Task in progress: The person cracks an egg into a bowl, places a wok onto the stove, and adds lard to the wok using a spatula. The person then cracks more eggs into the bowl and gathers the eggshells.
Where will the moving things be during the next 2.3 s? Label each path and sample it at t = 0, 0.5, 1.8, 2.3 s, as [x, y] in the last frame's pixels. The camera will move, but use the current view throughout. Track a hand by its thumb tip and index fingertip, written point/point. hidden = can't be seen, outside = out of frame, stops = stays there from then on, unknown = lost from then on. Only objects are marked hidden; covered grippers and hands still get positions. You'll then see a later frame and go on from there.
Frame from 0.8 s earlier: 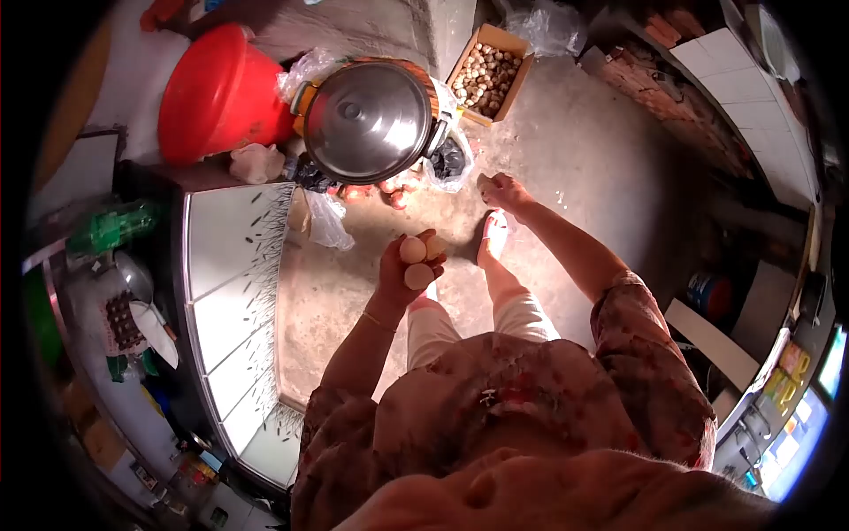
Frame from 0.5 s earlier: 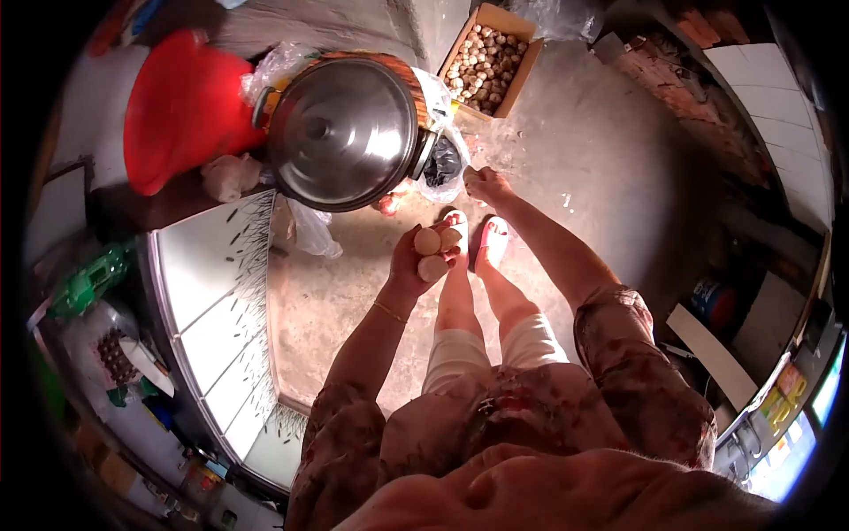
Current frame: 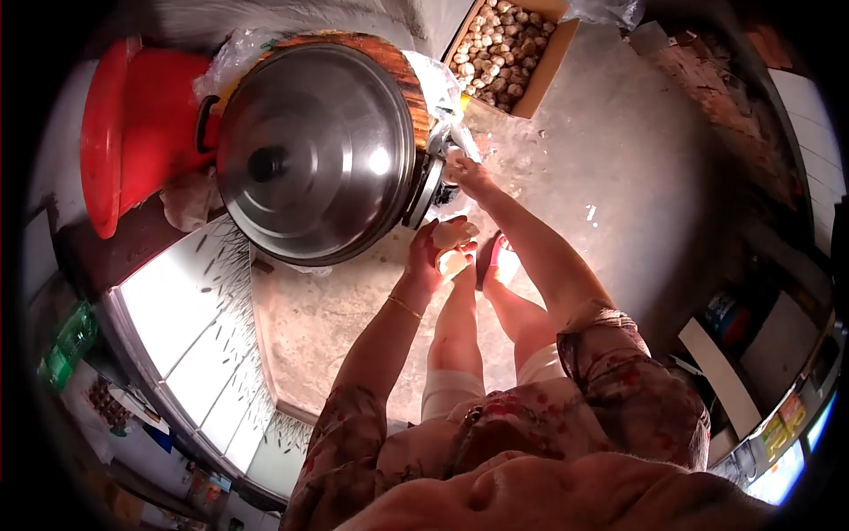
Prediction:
clear plastic trash bag with black contents: [450, 175] [460, 170] [470, 160] [470, 160]
left hand: [432, 220]/[461, 218] [426, 207]/[457, 208] [449, 179]/[466, 178] [543, 216]/[567, 212]
right hand: [449, 175]/[452, 156] [465, 145]/[478, 135] [520, 167]/[518, 153] [617, 329]/[613, 323]

